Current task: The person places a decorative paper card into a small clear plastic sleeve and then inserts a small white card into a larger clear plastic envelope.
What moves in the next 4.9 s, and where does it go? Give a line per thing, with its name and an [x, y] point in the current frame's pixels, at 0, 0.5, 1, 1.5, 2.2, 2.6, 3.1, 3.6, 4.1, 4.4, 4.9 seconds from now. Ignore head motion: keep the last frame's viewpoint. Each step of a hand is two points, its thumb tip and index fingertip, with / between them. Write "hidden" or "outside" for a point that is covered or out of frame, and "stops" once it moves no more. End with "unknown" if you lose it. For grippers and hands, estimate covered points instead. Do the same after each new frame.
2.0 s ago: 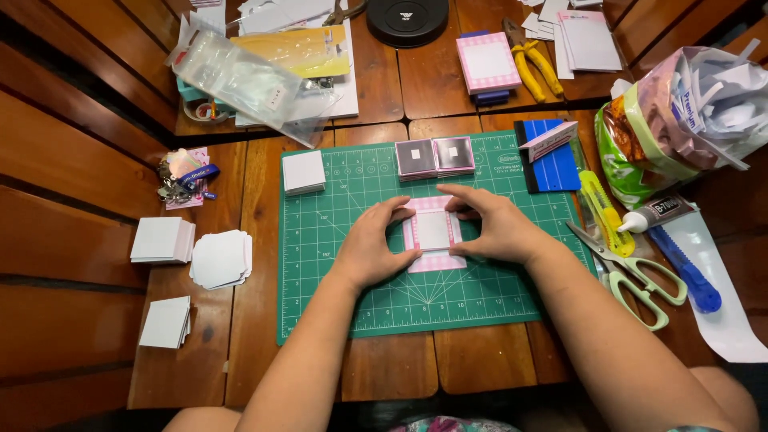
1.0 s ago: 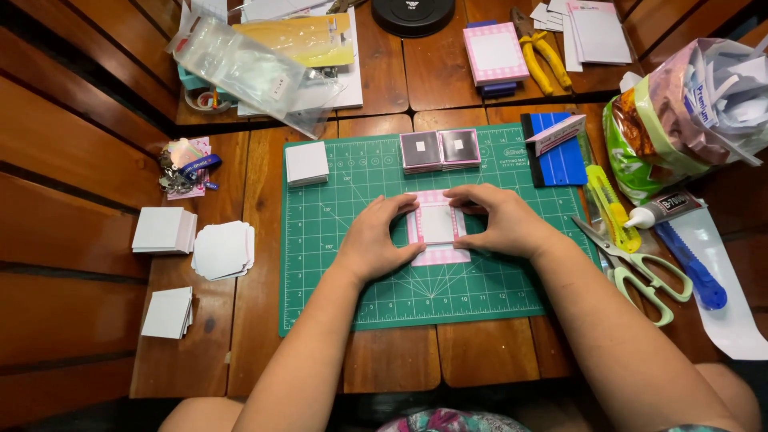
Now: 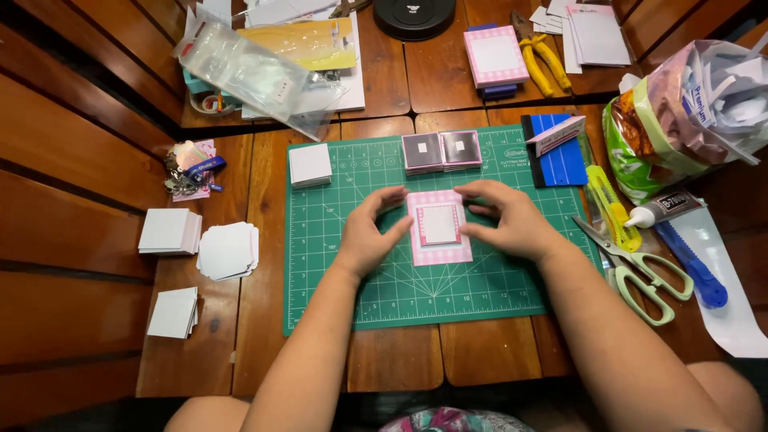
pink gingham backing card: [439, 227] [439, 227] [439, 227] [439, 227] [439, 227] [439, 227] [434, 230] [433, 231] [331, 242] [317, 245] [315, 246]
small white notepad with pink border: [439, 224] [441, 226] [441, 228] [441, 224] [439, 221] [435, 217] [433, 225] [432, 226] [334, 235] [320, 240] [324, 240]
left hand: [414, 224]/[405, 189] [433, 229]/[436, 220] [438, 231]/[442, 225] [448, 234]/[450, 222] [444, 238]/[446, 223] [441, 236]/[439, 230] [358, 246]/[354, 226] [315, 258]/[303, 237] [263, 242]/[241, 225] [265, 240]/[241, 221] [280, 247]/[266, 223]
right hand: [456, 233]/[454, 192] [451, 224]/[450, 214] [449, 229]/[450, 226] [448, 228]/[450, 227] [446, 227]/[452, 230] [445, 223]/[454, 228] [451, 251]/[445, 228] [446, 250]/[452, 233] [350, 257]/[352, 237] [331, 259]/[334, 243] [291, 77]/[292, 68]

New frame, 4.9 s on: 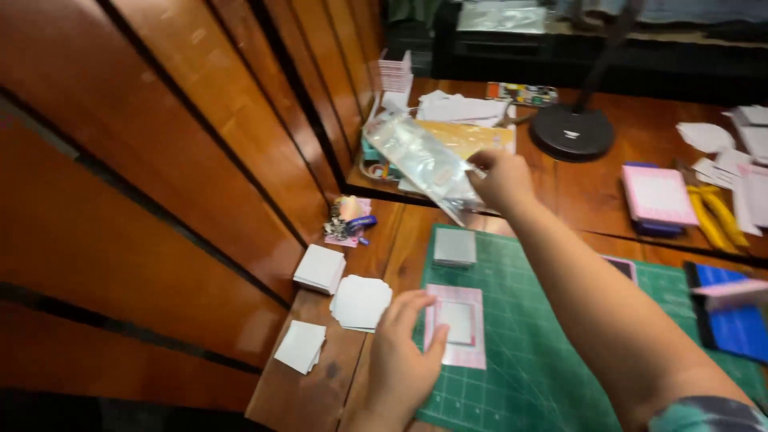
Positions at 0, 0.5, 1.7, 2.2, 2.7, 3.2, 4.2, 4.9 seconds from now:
pack of clear plastic sleeves: [426, 164] [419, 156] [561, 342] [590, 366] [424, 193] [424, 186] [428, 200] [428, 200]
single clear plastic sleeve: hidden hidden [632, 248] outside [749, 426] [759, 427] [628, 375] [592, 397]
left hand: [439, 325]/[432, 299] [431, 316]/[426, 294] [560, 330]/[563, 326] [587, 357]/[590, 342] [414, 184]/[419, 176] [418, 172]/[425, 159] [599, 333]/[588, 325] [531, 361]/[512, 362]
right hand: [467, 174]/[467, 167] [447, 167]/[447, 157] [654, 252]/[674, 232] outside outside outside [666, 425]/[673, 378] [669, 416]/[678, 387]

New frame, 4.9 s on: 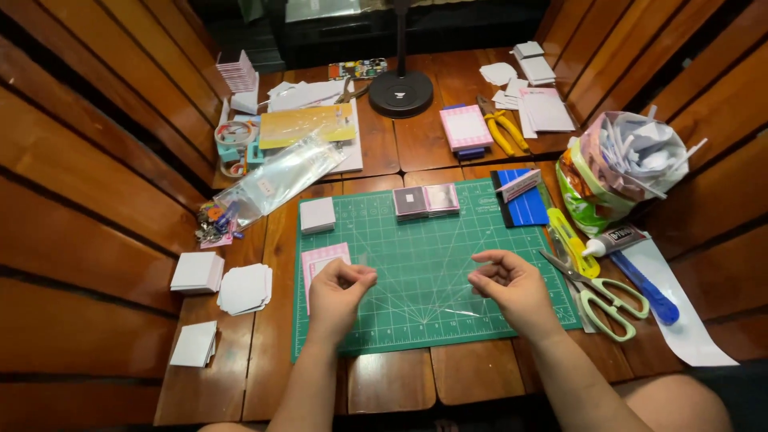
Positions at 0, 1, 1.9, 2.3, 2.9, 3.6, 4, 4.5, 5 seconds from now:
single clear plastic sleeve: [422, 286] [423, 265] [421, 258] stops
left hand: [376, 276]/[362, 281] [394, 257]/[384, 243] [451, 281]/[448, 256] [451, 281]/[448, 256] unknown
right hand: [471, 279]/[475, 256] [461, 260]/[464, 246] [483, 261]/[483, 245] [479, 263]/[477, 251] [477, 265]/[477, 251] stops

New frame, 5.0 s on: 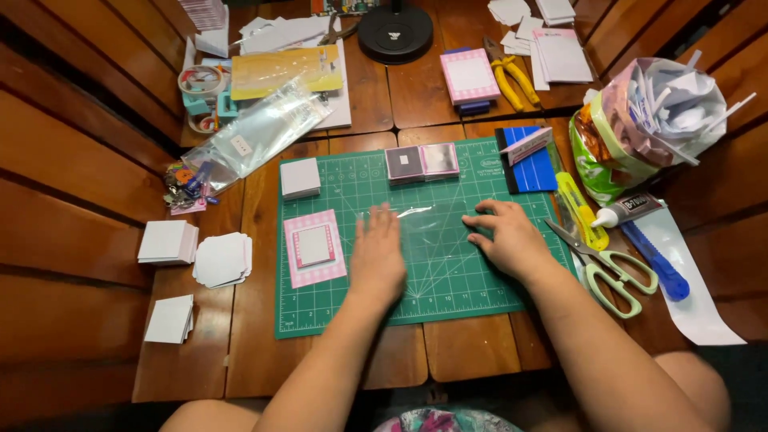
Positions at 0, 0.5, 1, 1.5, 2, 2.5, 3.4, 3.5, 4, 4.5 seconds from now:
pink folded thank-you card: hidden hidden [523, 141] [523, 139] [535, 130] [469, 203] [439, 251] [443, 255] [450, 261] [455, 266]
left hand: [391, 245]/[400, 214] [439, 243]/[438, 215] [437, 242]/[438, 213] [437, 241]/[438, 213] [439, 242]/[440, 209] [473, 218]/[471, 216] [446, 223]/[444, 222] [443, 221]/[443, 219] [441, 227]/[443, 223] [443, 235]/[445, 234]
right hand: [472, 239]/[466, 224] [472, 236]/[466, 224] [501, 156]/[536, 120] [502, 152]/[537, 119] [541, 123]/[538, 126] [485, 202]/[462, 202] [451, 224]/[452, 220] [451, 225]/[452, 224] [446, 233]/[450, 225] [447, 235]/[452, 235]

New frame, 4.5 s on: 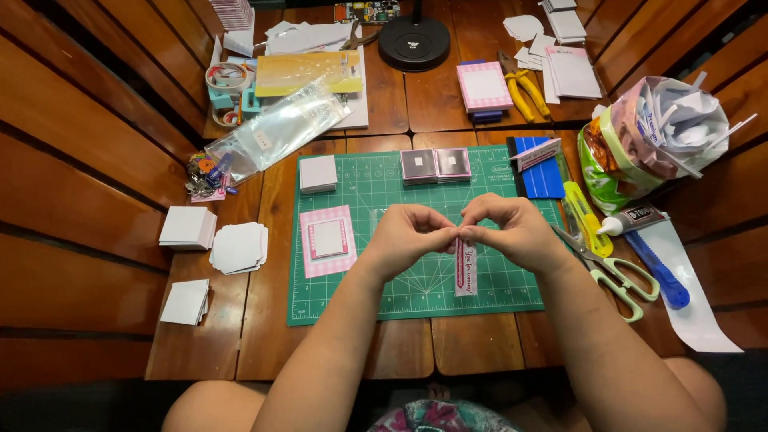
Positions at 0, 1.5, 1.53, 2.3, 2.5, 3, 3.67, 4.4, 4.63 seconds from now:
pink folded thank-you card: [466, 264] [469, 267] [469, 266] [463, 238] [462, 237] [458, 236] [456, 232] [461, 223] [456, 218]
left hand: [457, 234]/[458, 233] [461, 236]/[461, 234] [461, 235]/[461, 234] [457, 214]/[456, 209] [455, 211]/[456, 208] [467, 215]/[457, 211] [445, 218]/[442, 222] [456, 231]/[453, 236] [445, 232]/[446, 236]
right hand: [459, 234]/[464, 234] [463, 237]/[467, 235] [463, 236]/[467, 234] [458, 216]/[462, 211] [464, 207]/[464, 209] [469, 202]/[466, 211] [469, 206]/[468, 215] [482, 201]/[483, 210] [477, 202]/[479, 211]

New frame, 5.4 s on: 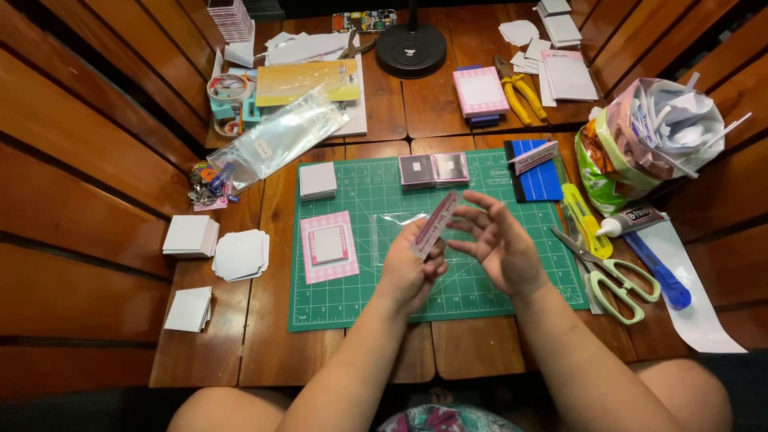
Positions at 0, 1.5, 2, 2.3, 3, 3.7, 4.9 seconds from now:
pink folded thank-you card: [436, 224] [458, 273] [548, 279] [603, 275] [506, 226] [479, 231] [477, 232]
left hand: [429, 224]/[435, 224] [456, 244]/[444, 245] [457, 243]/[457, 226] [460, 249]/[460, 224] [455, 248]/[456, 222] stops
right hand: [494, 208]/[463, 200] [456, 274]/[470, 246] [547, 285]/[548, 265] [606, 279]/[610, 258] [510, 224]/[511, 210] [483, 232]/[480, 214] [482, 233]/[477, 216]

